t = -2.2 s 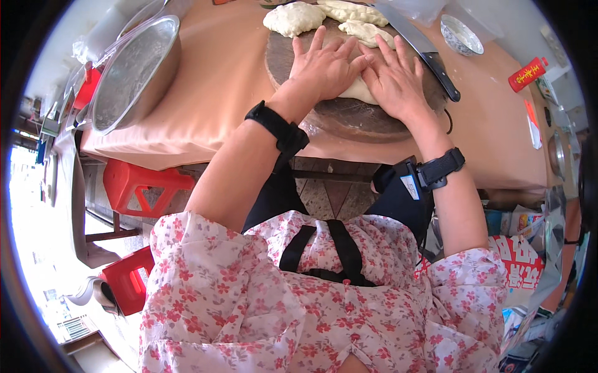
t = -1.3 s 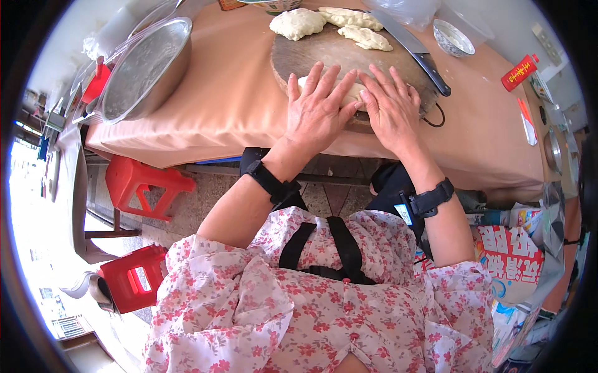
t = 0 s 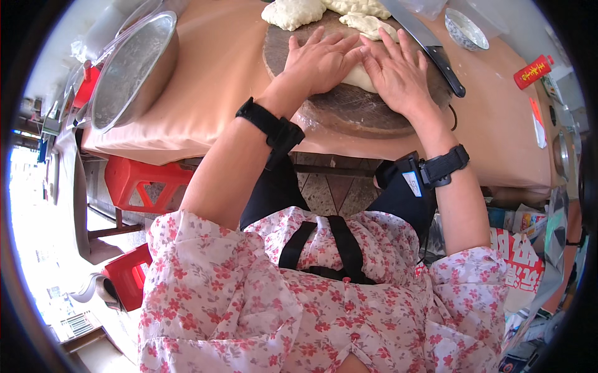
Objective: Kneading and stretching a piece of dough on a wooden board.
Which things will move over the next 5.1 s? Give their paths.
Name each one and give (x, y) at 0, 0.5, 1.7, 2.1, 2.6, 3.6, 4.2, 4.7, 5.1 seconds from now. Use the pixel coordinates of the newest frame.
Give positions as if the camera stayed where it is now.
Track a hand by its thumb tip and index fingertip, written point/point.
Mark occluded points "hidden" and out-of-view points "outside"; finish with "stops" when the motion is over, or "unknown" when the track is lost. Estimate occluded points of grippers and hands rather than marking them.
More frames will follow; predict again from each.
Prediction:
smooth log of dough: (360, 76) (356, 84) (355, 100) (357, 100) (355, 91) (355, 94) (351, 97) (352, 93) (352, 92)
left hand: (365, 54)/(355, 35) (361, 82)/(353, 60) (357, 93)/(352, 62) (365, 93)/(357, 60) (366, 63)/(353, 43) (360, 76)/(348, 50) (347, 103)/(343, 65) (350, 89)/(339, 56) (350, 82)/(340, 54)
right hand: (363, 57)/(365, 36) (365, 78)/(374, 58) (360, 93)/(360, 75) (360, 94)/(360, 68) (359, 68)/(359, 52) (360, 79)/(365, 59) (360, 95)/(366, 63) (360, 90)/(366, 62) (362, 85)/(366, 61)

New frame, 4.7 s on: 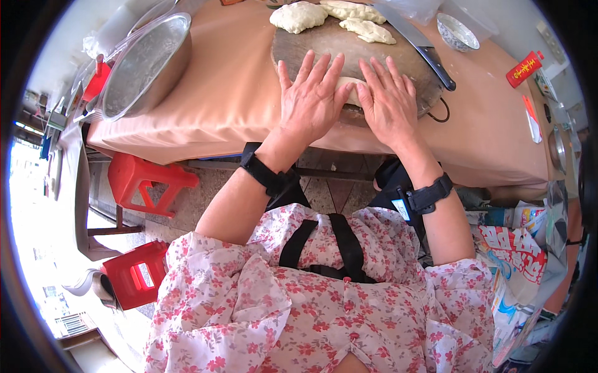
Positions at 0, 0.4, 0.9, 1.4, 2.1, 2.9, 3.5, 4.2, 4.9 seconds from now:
left hand: (348, 86)/(338, 57) (348, 80)/(339, 55) (349, 76)/(340, 53) stops

